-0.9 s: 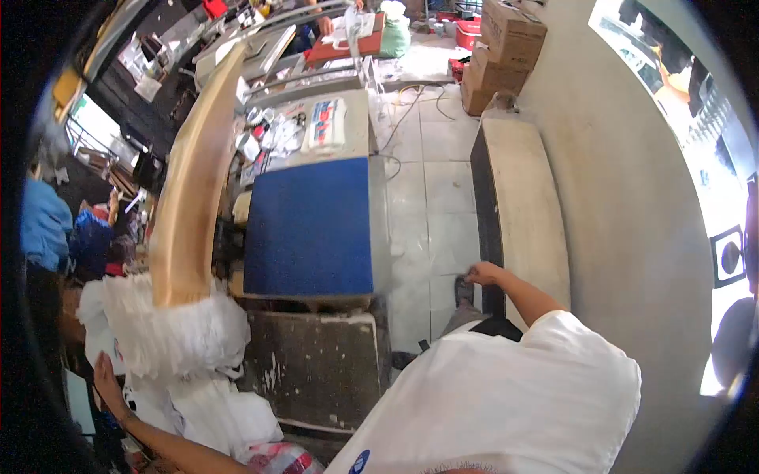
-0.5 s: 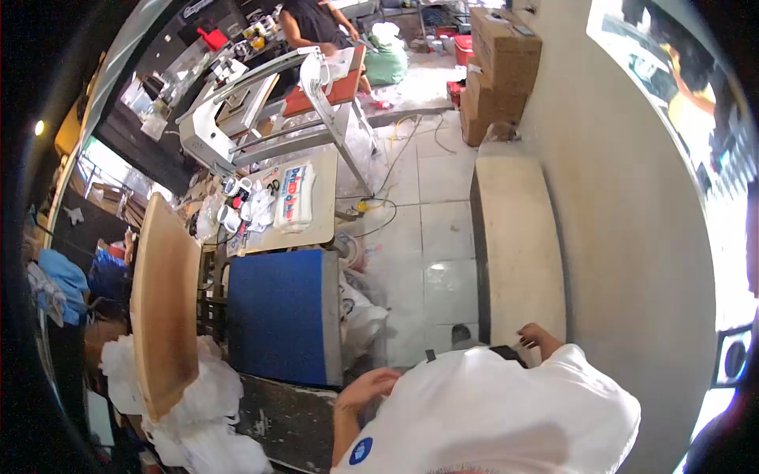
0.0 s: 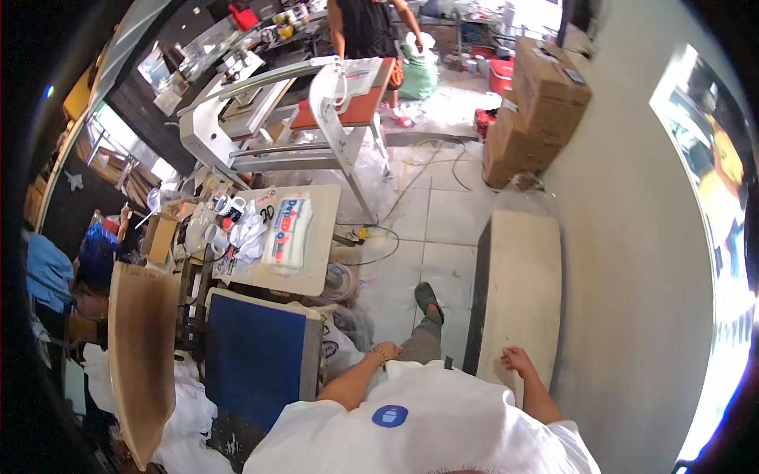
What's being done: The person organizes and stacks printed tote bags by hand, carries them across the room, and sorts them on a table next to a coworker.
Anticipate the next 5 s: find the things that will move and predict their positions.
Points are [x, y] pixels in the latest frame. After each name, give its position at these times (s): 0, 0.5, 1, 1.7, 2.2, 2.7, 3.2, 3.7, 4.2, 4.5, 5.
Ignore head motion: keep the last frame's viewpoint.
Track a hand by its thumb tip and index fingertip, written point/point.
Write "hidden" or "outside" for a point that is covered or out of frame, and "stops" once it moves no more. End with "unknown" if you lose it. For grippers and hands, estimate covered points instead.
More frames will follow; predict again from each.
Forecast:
left hand: [403, 347]/[394, 350] [392, 249]/[390, 253] [390, 233]/[386, 240] [412, 154]/[411, 162] [333, 20]/[325, 21] [328, 15]/[322, 18] [404, 48]/[407, 52] [427, 82]/[426, 80] [416, 85]/[415, 87] [415, 45]/[412, 48] outside
right hand: [504, 349]/[502, 353] [523, 295]/[521, 296] [494, 181]/[494, 187] [466, 107]/[468, 111] [466, 92]/[467, 96] [428, 63]/[429, 68] [434, 75]/[436, 79] [427, 67]/[428, 71] [445, 64]/[447, 68] [453, 67]/[457, 73] unknown

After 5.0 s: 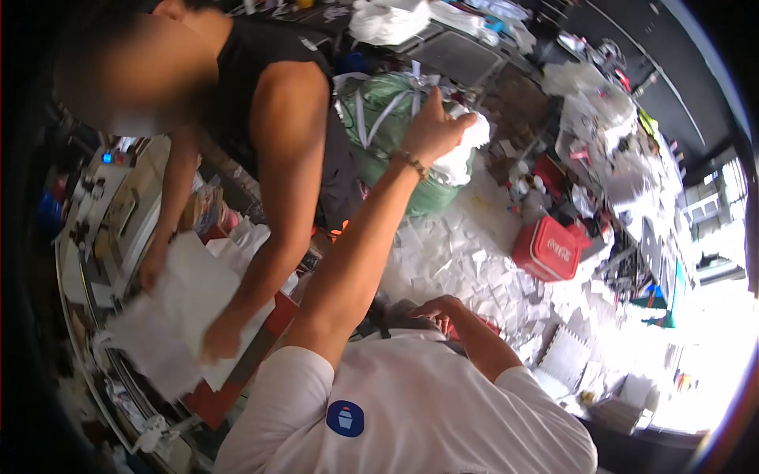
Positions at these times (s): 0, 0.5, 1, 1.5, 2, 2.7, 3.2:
left hand: [475, 128]/[436, 95] [454, 263]/[445, 246] [364, 299]/[360, 300] [421, 245]/[417, 250] [465, 177]/[464, 178] [527, 206]/[525, 206] [577, 252]/[575, 252]

